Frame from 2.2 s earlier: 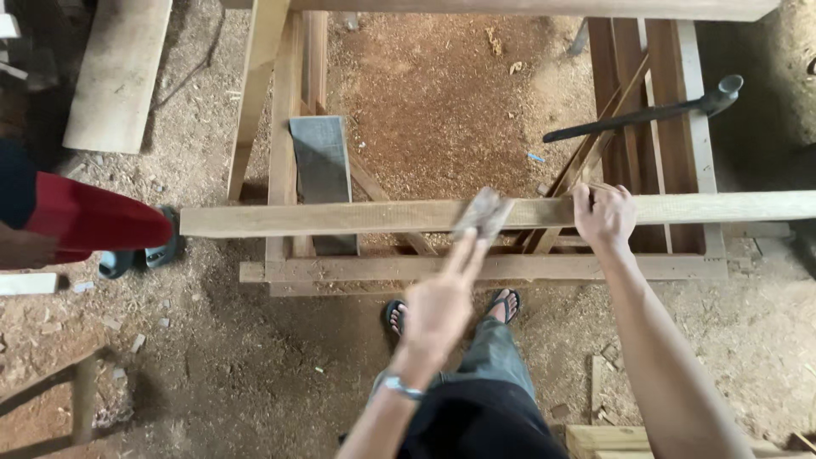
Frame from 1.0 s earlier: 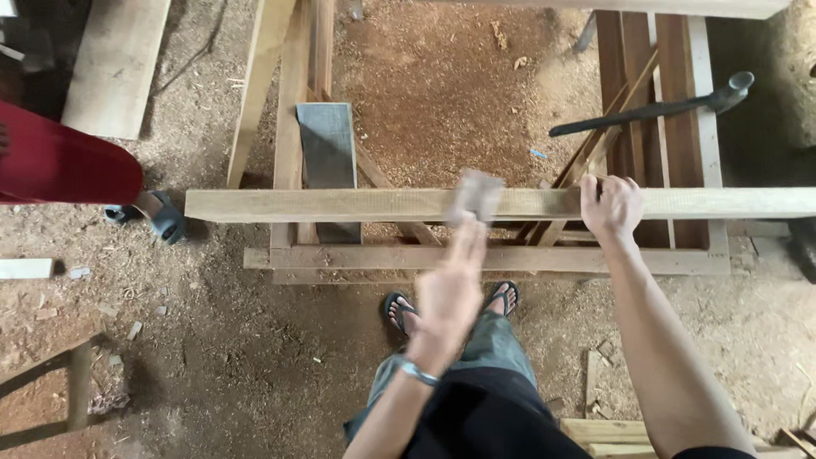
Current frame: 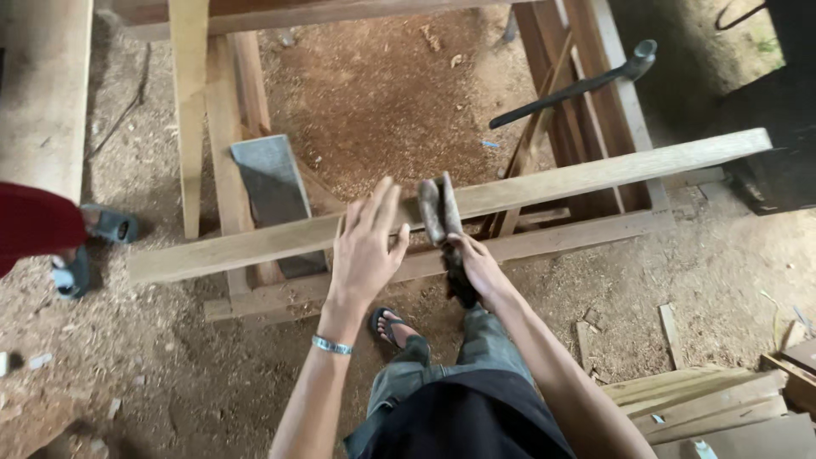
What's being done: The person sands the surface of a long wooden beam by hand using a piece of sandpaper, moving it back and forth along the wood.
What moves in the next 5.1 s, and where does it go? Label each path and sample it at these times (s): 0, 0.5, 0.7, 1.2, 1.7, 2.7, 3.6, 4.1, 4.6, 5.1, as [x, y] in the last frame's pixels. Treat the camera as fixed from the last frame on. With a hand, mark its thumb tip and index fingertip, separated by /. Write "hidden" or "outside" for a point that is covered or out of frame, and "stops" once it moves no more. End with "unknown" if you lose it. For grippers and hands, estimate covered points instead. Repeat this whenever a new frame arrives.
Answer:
long wooden plank: [465, 203] [459, 203] [448, 200] [453, 203] [459, 200] [466, 194] [451, 185] [432, 174] [436, 181] [462, 182]
folded piece of sandpaper: [441, 214] [433, 216] [530, 193] [476, 208] [557, 179] [651, 158] [648, 141] [566, 195] [598, 255] [603, 257]
left hand: [411, 228]/[405, 193] [415, 226]/[390, 187] [410, 231]/[374, 200] [411, 231]/[382, 199] [411, 226]/[376, 199] [392, 219]/[368, 198] [381, 184]/[347, 184] [368, 169]/[337, 177] [418, 185]/[391, 152] [469, 208]/[454, 154]
right hand: [458, 237]/[445, 248] [447, 228]/[433, 243] [539, 211]/[527, 229] [500, 221]/[487, 236] [568, 196]/[551, 217] [652, 168]/[634, 184] [649, 151]/[625, 175] [579, 208]/[561, 230] [606, 265]/[599, 262] [602, 268]/[587, 275]

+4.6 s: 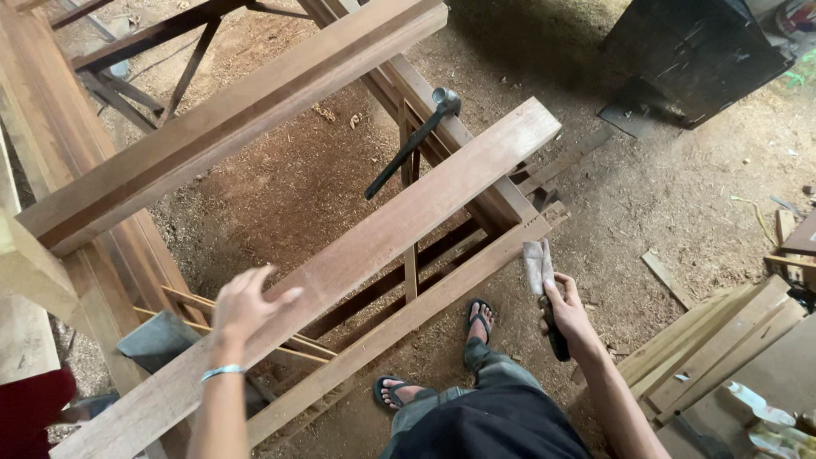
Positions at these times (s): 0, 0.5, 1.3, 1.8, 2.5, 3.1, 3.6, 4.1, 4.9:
long wooden plank: [331, 274] [357, 264] [379, 282] [376, 275] [382, 284] [372, 288] stops
folded piece of sandpaper: [538, 269] [548, 265] [515, 207] [581, 162] [527, 176] [480, 189] [542, 169] [477, 215] [482, 221]
left hand: [306, 296]/[277, 267] [372, 289]/[335, 241] [396, 310]/[358, 261] [393, 304]/[359, 256] [396, 310]/[359, 260] [393, 314]/[357, 262] stops
right hand: [548, 280]/[545, 275] [550, 281]/[541, 291] [516, 238]/[517, 210] [566, 187]/[583, 160] [534, 205]/[536, 195] [498, 207]/[493, 197] [546, 179]/[538, 176] [501, 271]/[486, 220] [506, 268]/[491, 235]

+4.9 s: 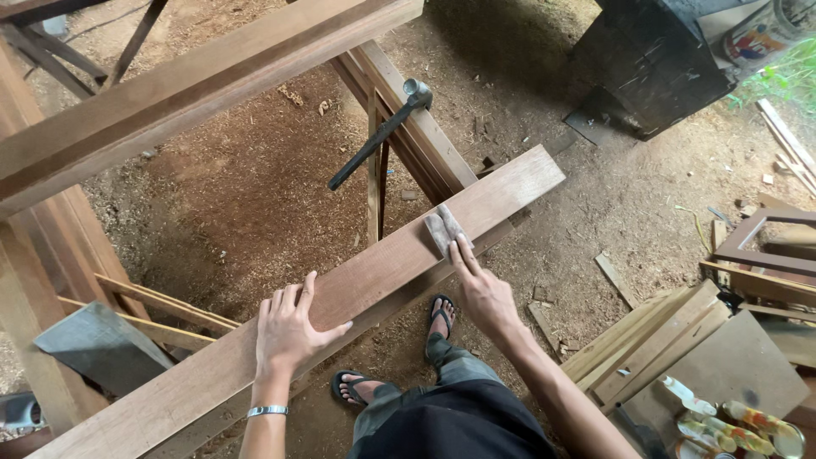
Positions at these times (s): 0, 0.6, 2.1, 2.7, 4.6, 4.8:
folded piece of sandpaper: [446, 231] [422, 251] [433, 221] [401, 264] [388, 265] [517, 189]
right hand: [468, 279]/[455, 245] [494, 270]/[456, 250] [498, 223]/[461, 199] [465, 276]/[435, 246] [467, 250]/[447, 231] [517, 237]/[492, 213]

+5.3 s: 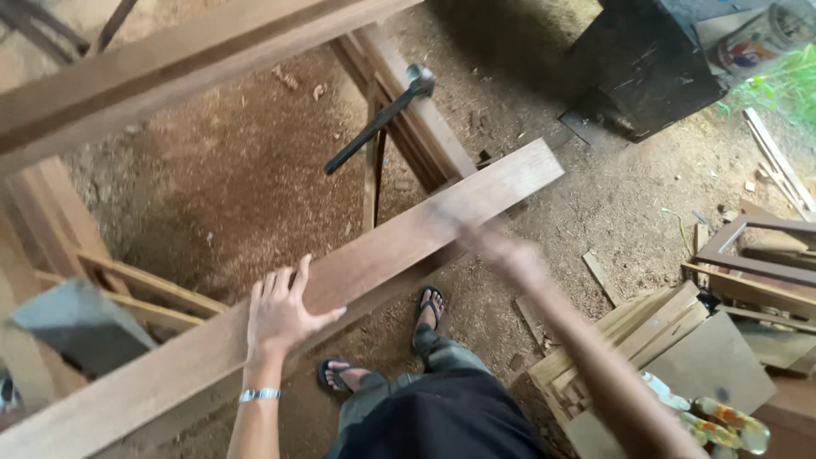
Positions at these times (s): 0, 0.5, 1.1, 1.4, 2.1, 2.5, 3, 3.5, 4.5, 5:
long wooden plank: [319, 288] [303, 301] [278, 315] [276, 323] [256, 338] [263, 337] [281, 307] [302, 298] [321, 282] [321, 282]
folded piece of sandpaper: [446, 217] [419, 230] [509, 194] [419, 244] [379, 268] [463, 240] [427, 212] [437, 207] [319, 293] [308, 297]
left hand: [343, 314]/[306, 257] [341, 318]/[304, 257] [339, 325]/[303, 264] [339, 327]/[301, 265] [305, 351]/[259, 282] [222, 399]/[170, 343] [229, 386]/[178, 334] [225, 391]/[175, 340] [352, 372]/[321, 319] [328, 375]/[316, 312]
right hand: [503, 235]/[492, 202] [483, 248]/[470, 212] [539, 245]/[533, 217] [469, 290]/[446, 254] [424, 304]/[384, 273] [467, 276]/[448, 238] [450, 263]/[428, 220] [446, 252]/[456, 227] [356, 336]/[341, 307] [357, 340]/[340, 325]

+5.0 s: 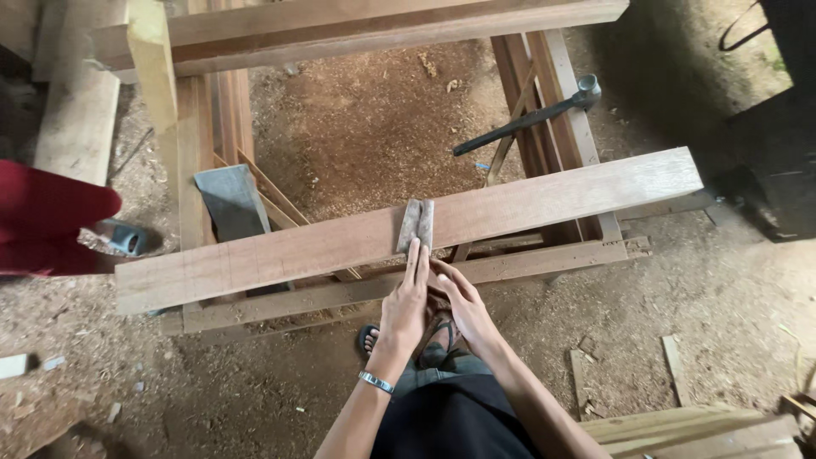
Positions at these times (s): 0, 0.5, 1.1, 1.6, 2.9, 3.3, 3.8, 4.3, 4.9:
folded piece of sandpaper: [416, 227] [414, 242] [417, 245] [436, 249] [450, 223] [336, 241] [356, 227] [336, 225] [419, 229]
left hand: [406, 298]/[419, 241] [410, 297]/[415, 247] [415, 305]/[409, 249] [428, 300]/[445, 253] [447, 281]/[432, 228] [368, 277]/[345, 228] [389, 254]/[383, 224] [367, 258]/[361, 231] [435, 286]/[429, 233]
right hand: [442, 278]/[429, 263] [421, 221]/[415, 210] [435, 239]/[442, 229] [463, 234]/[465, 231] [517, 181]/[519, 184] [516, 179]/[519, 182] [518, 181]/[523, 184] [517, 176]/[521, 179] [517, 178]/[519, 179]

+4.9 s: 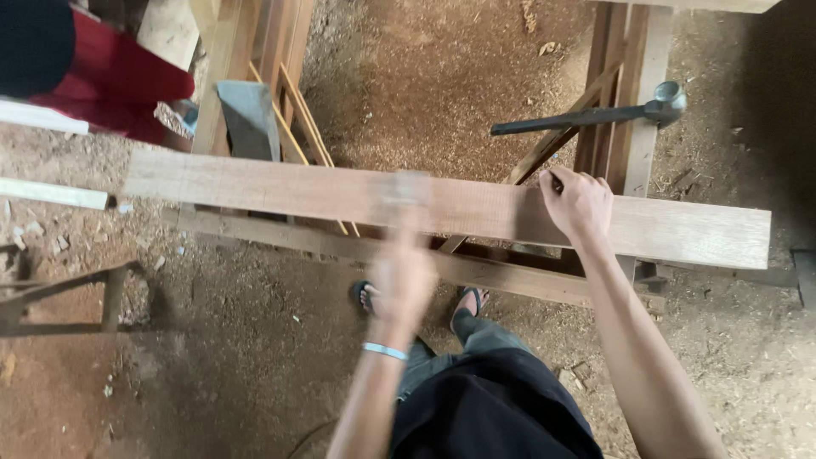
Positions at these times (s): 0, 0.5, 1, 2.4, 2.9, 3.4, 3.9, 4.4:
long wooden plank: [433, 205] [433, 202] [430, 206] [415, 206] [435, 206] [436, 203] [436, 205] [442, 206]
folded piece of sandpaper: [404, 198] [430, 199] [407, 203] [341, 197] [323, 197] [323, 193] [310, 189] [284, 195]
left hand: [405, 259]/[411, 204] [410, 243]/[409, 197] [399, 257]/[395, 210] [366, 243]/[359, 199] [346, 249]/[342, 196] [346, 220]/[339, 199] [331, 223]/[321, 188] [313, 238]/[297, 190]
right hand: [545, 172]/[550, 173] [544, 173]/[551, 174] [545, 172]/[553, 176] [548, 175]/[567, 208] stops

